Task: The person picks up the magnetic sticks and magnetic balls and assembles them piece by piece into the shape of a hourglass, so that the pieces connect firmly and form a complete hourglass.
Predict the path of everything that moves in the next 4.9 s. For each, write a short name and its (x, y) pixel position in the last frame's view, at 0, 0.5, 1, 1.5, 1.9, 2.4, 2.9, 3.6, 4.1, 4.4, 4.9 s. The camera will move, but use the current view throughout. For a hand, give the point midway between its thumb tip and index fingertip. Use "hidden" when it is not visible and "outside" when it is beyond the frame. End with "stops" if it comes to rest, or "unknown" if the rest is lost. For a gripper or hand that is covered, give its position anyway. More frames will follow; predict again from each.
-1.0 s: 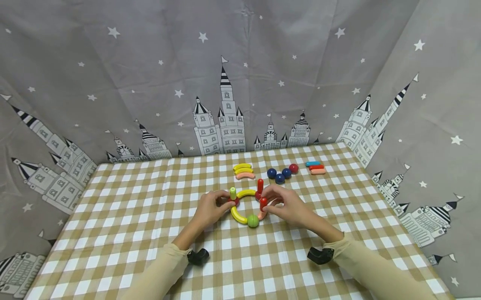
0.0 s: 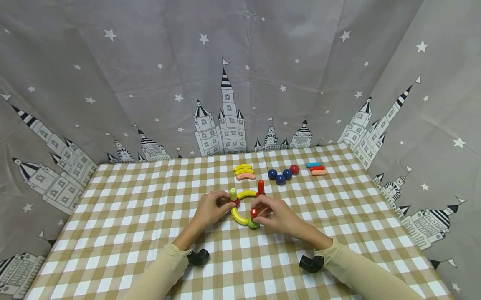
right hand: (243, 214) (244, 212) (263, 199) (283, 185) (286, 174) (284, 171) (284, 170) (284, 168) (286, 167) (287, 167) (286, 171)

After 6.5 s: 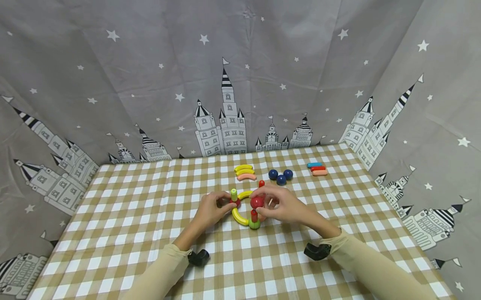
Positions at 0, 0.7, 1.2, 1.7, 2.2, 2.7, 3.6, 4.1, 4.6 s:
red magnetic ball: (257, 203) (254, 207) (254, 204) (249, 198) stops
right hand: (245, 203) (243, 207) (244, 204) (239, 197) (240, 197) (240, 197) (238, 197) (250, 185) (253, 186)

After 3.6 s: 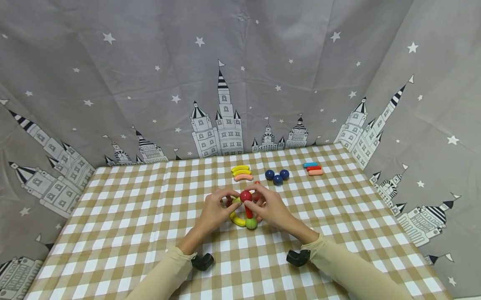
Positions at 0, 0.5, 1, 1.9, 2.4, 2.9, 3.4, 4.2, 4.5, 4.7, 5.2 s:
right hand: (235, 197) (247, 185) (249, 186) (252, 192) (252, 193) (249, 196) (247, 198) (247, 200) (254, 197) (264, 190) (289, 175)

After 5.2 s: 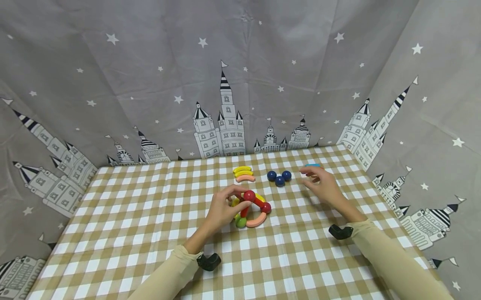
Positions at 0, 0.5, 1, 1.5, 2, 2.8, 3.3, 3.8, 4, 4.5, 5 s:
pink straight magnetic stick: (318, 174) (318, 174) (317, 174) (316, 177) (316, 178) (310, 174) (297, 176) (275, 178) (265, 181) (248, 186) (246, 187)
right hand: (292, 176) (301, 173) (306, 173) (304, 176) (303, 177) (297, 171) (285, 173) (265, 176) (255, 179) (238, 186) (234, 187)

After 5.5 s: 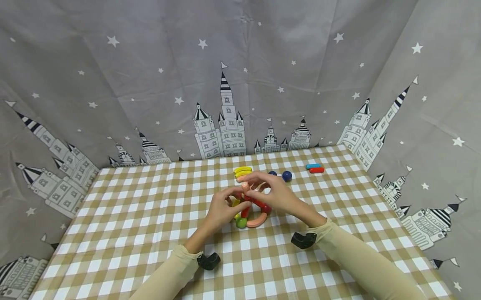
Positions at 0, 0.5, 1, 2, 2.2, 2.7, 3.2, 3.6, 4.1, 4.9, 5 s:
red magnetic stick: (316, 171) (316, 171) (316, 171) (316, 172) (315, 173) (315, 175) (313, 174) (309, 171) (293, 176) (261, 185) (259, 187)
right hand: (235, 185) (267, 176) (295, 166) (304, 170) (303, 171) (301, 173) (301, 171) (299, 171) (283, 174) (253, 184) (251, 185)

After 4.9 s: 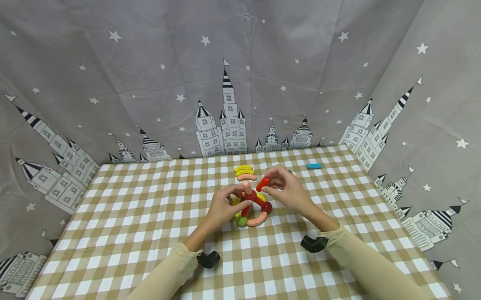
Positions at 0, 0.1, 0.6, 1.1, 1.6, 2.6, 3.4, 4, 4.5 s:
right hand: (254, 183) (252, 184) (249, 185) (248, 184) (262, 179) (280, 173) (278, 173) (280, 172) (282, 173)

